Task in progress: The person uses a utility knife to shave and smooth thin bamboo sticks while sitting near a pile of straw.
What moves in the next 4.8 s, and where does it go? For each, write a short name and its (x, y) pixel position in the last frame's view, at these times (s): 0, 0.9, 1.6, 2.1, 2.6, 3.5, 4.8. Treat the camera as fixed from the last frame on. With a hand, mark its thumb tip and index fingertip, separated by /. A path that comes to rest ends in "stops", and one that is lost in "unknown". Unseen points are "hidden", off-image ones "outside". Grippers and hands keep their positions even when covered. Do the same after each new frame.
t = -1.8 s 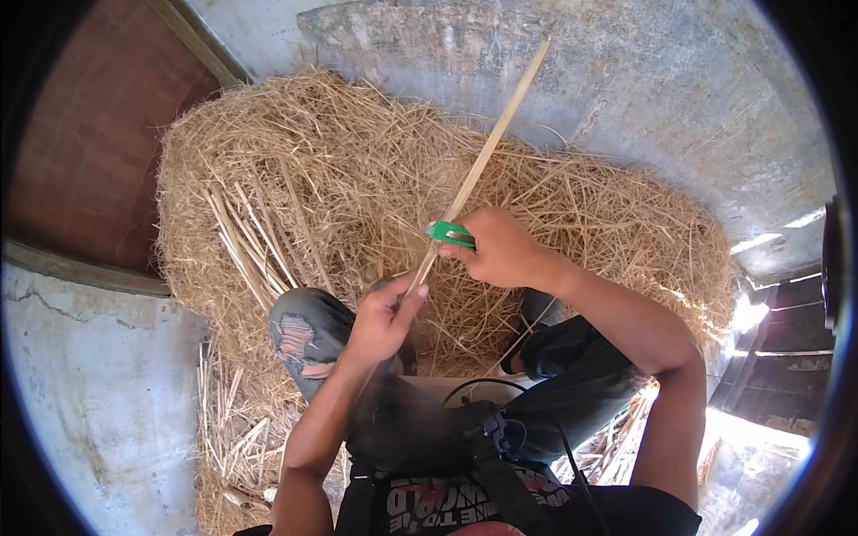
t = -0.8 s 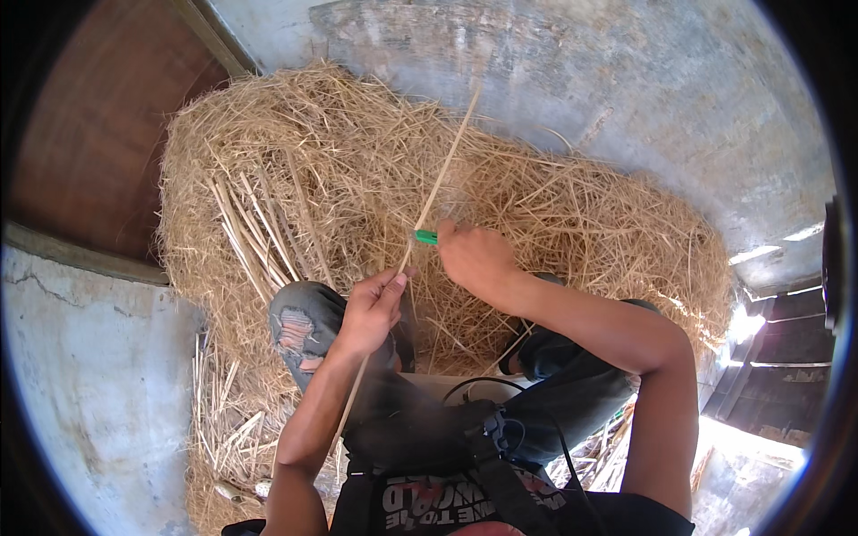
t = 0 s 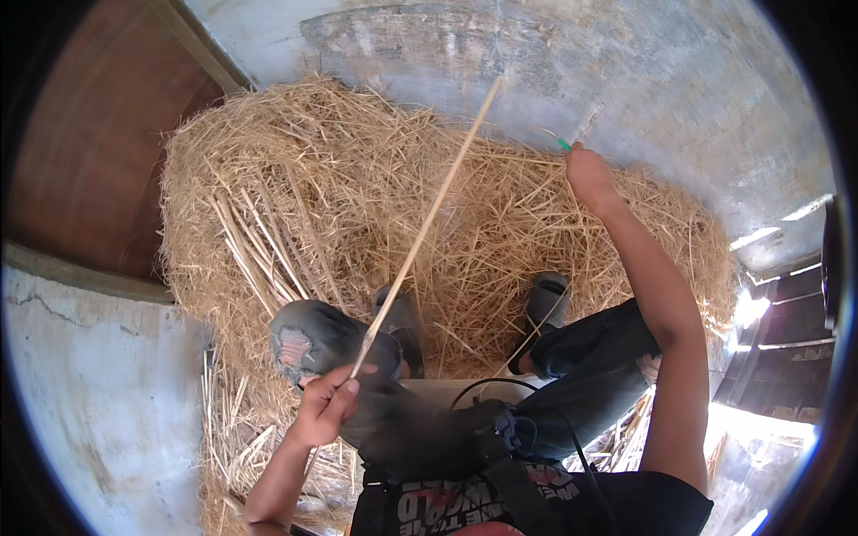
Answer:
long thin bamboo strip: (389, 301) (443, 256) (411, 274) (398, 296) (415, 331) (404, 266) (387, 234)
green utility knife: (568, 149) (529, 150) (438, 267) (426, 272) (542, 146) (437, 254) (529, 128)
left hand: (353, 383)/(371, 369) (418, 320)/(418, 303) (418, 287)/(424, 275) (408, 305)/(408, 284) (393, 389)/(397, 365) (412, 276)/(421, 273) (398, 235)/(406, 235)
right hand: (569, 152)/(577, 157) (499, 143)/(509, 166) (458, 270)/(460, 262) (448, 260)/(449, 253) (552, 156)/(550, 153) (456, 257)/(452, 250) (523, 146)/(526, 147)

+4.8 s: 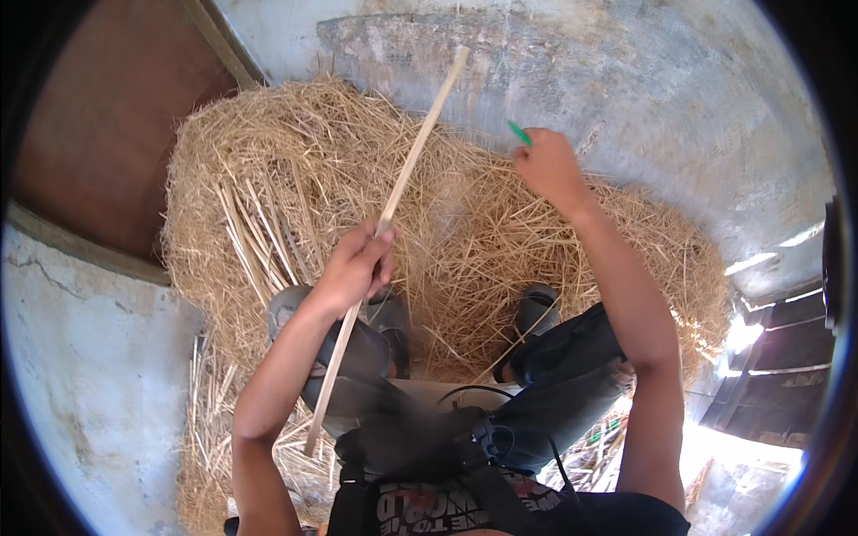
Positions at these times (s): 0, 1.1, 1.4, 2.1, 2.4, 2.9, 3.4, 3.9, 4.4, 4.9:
long thin bamboo strip: (381, 232) (386, 230) (386, 239) (400, 278) (397, 290) (385, 267) (403, 262) (409, 269) (409, 273) (402, 278)
green utility knife: (527, 139) (428, 186) (429, 189) (523, 150) (543, 154) (616, 159) (528, 157) (561, 140) (559, 142) (553, 148)
left hand: (391, 233)/(400, 235) (402, 217)/(407, 217) (396, 232)/(401, 229) (399, 291)/(407, 286) (396, 305)/(403, 299) (376, 299)/(384, 293) (398, 291)/(400, 266) (396, 306)/(401, 280) (396, 308)/(402, 283) (387, 314)/(392, 291)
right hand: (519, 157)/(523, 158) (445, 186)/(444, 191) (446, 187)/(445, 190) (537, 154)/(535, 158) (552, 157)/(552, 161) (605, 171)/(616, 170) (501, 153)/(516, 168) (550, 141)/(556, 154) (551, 144)/(564, 162) (545, 153)/(556, 170)

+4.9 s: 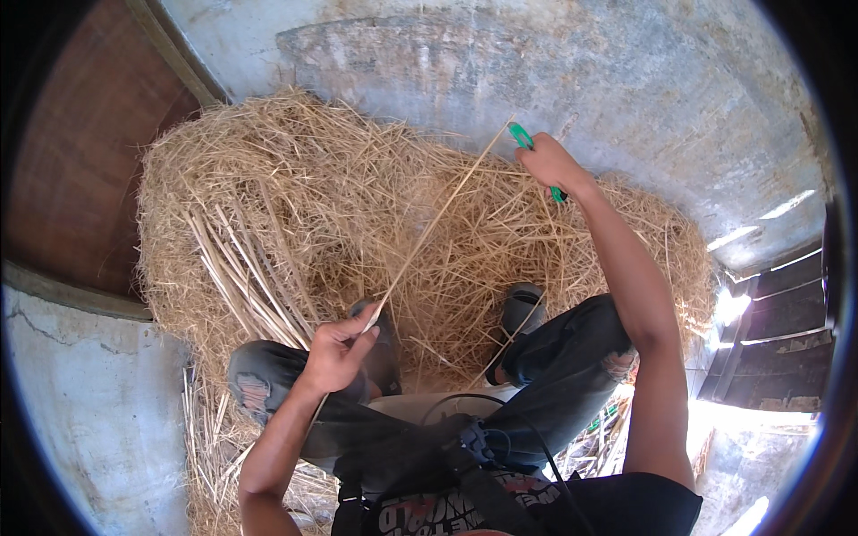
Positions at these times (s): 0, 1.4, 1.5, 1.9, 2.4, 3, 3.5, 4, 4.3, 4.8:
long thin bamboo strip: (386, 296) (380, 271) (381, 272) (377, 265) (368, 274) (362, 283) (360, 290) (362, 295) (362, 286) (356, 282)
green utility knife: (530, 147) (458, 188) (460, 188) (407, 285) (439, 210) (390, 262) (392, 274) (427, 211) (394, 266) (396, 237)
left hand: (375, 334)/(377, 310) (372, 312)/(375, 285) (374, 312)/(376, 286) (375, 305)/(376, 279) (368, 297)/(376, 273) (369, 282)/(381, 277) (365, 287)/(375, 289) (366, 297)/(378, 281) (364, 290)/(379, 276) (363, 288)/(371, 270)
right hand: (521, 153)/(534, 170) (451, 200)/(468, 209) (452, 200)/(470, 208) (408, 294)/(426, 292) (433, 220)/(448, 228) (408, 267)/(413, 260) (406, 281)/(412, 279) (438, 226)/(450, 230) (411, 276)/(421, 275) (416, 243)/(422, 246)

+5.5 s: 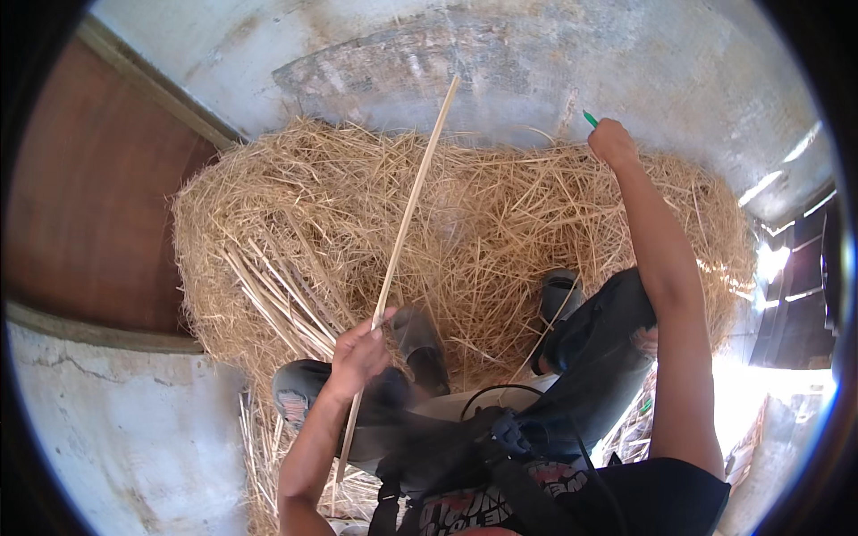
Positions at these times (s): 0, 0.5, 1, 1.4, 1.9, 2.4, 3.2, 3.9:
long thin bamboo strip: (390, 275) (403, 261) (413, 266) (404, 268) (421, 270) (430, 266) (420, 267) (403, 260)
green utility knife: (595, 125) (525, 129) (484, 154) (445, 210) (580, 108) (553, 112) (491, 156) (424, 263)
left hand: (380, 334)/(393, 311) (390, 320)/(405, 297) (402, 322)/(412, 296) (398, 321)/(405, 293) (397, 337)/(409, 313) (401, 336)/(419, 314) (397, 328)/(417, 313) (390, 312)/(409, 295)
right hand: (596, 131)/(600, 133) (505, 131)/(520, 132) (480, 168)/(497, 172) (463, 211)/(469, 214) (573, 113)/(583, 116) (530, 109)/(546, 124) (492, 170)/(508, 173) (436, 273)/(448, 267)

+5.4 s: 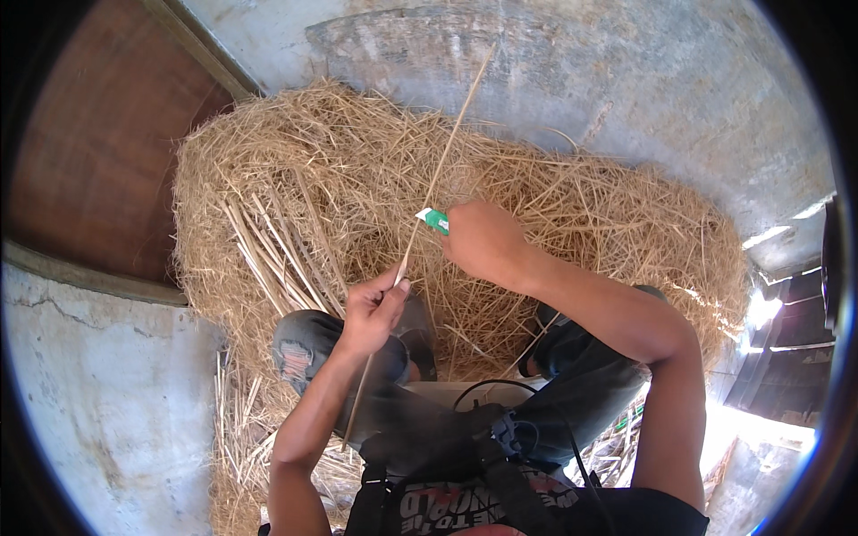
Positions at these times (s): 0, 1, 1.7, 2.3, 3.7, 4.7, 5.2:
long thin bamboo strip: (413, 239) (410, 241) (409, 237) (411, 235) (417, 231) (424, 231) (430, 230)
green utility knife: (445, 225) (432, 253) (433, 253) (434, 254) (439, 263) (470, 213) (465, 219)
left hand: (407, 284)/(412, 260) (403, 287)/(412, 265) (402, 284)/(411, 265) (403, 281)/(412, 261) (407, 281)/(417, 260) (409, 277)/(429, 270) (395, 264)/(409, 270)
right hand: (452, 240)/(465, 237) (434, 268)/(451, 266) (430, 266)/(451, 267) (432, 267)/(454, 269) (434, 274)/(455, 276) (435, 221)/(434, 220) (426, 224)/(428, 229)

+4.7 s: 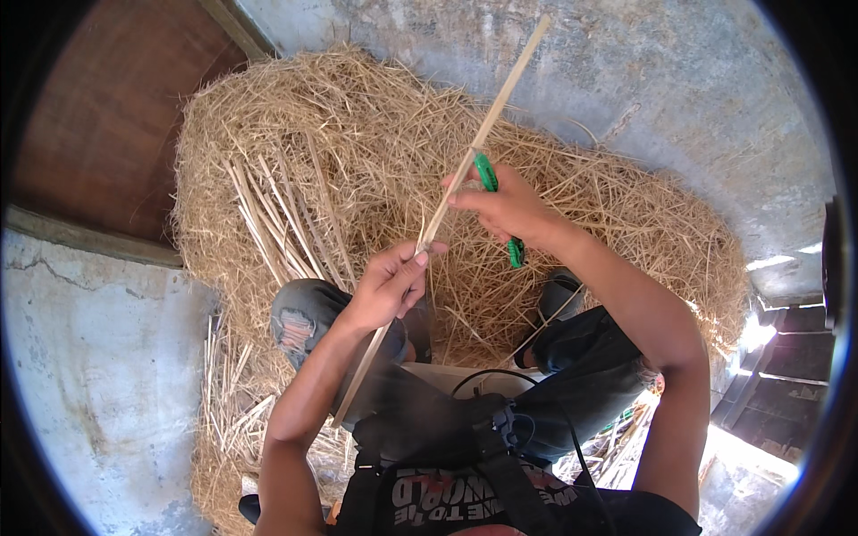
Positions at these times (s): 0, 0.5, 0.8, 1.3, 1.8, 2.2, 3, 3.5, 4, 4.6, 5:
long thin bamboo strip: (444, 208) (450, 208) (455, 210) (474, 201) (457, 216) (435, 221) (446, 228) (448, 245) (456, 223) (446, 214) (443, 228)
green utility knife: (495, 196) (489, 201) (509, 185) (537, 171) (509, 180) (470, 213) (521, 152) (564, 120) (640, 109) (474, 221) (507, 150)
left hand: (423, 255)/(443, 250) (409, 240)/(422, 247) (332, 217)/(350, 219) (375, 234)/(358, 215) (446, 261)/(450, 226) (436, 249)/(435, 213) (431, 266)/(435, 232) (429, 282)/(435, 248) (437, 271)/(445, 235) (438, 257)/(440, 220) (430, 273)/(437, 238)
right hand: (457, 199)/(455, 198) (447, 201)/(448, 207) (467, 178)/(469, 187) (493, 157)/(512, 171) (478, 179)/(505, 198) (476, 222)/(493, 224) (519, 171)/(528, 176) (557, 135)/(561, 143) (627, 114)/(637, 127) (490, 236)/(499, 234) (510, 172)/(518, 172)

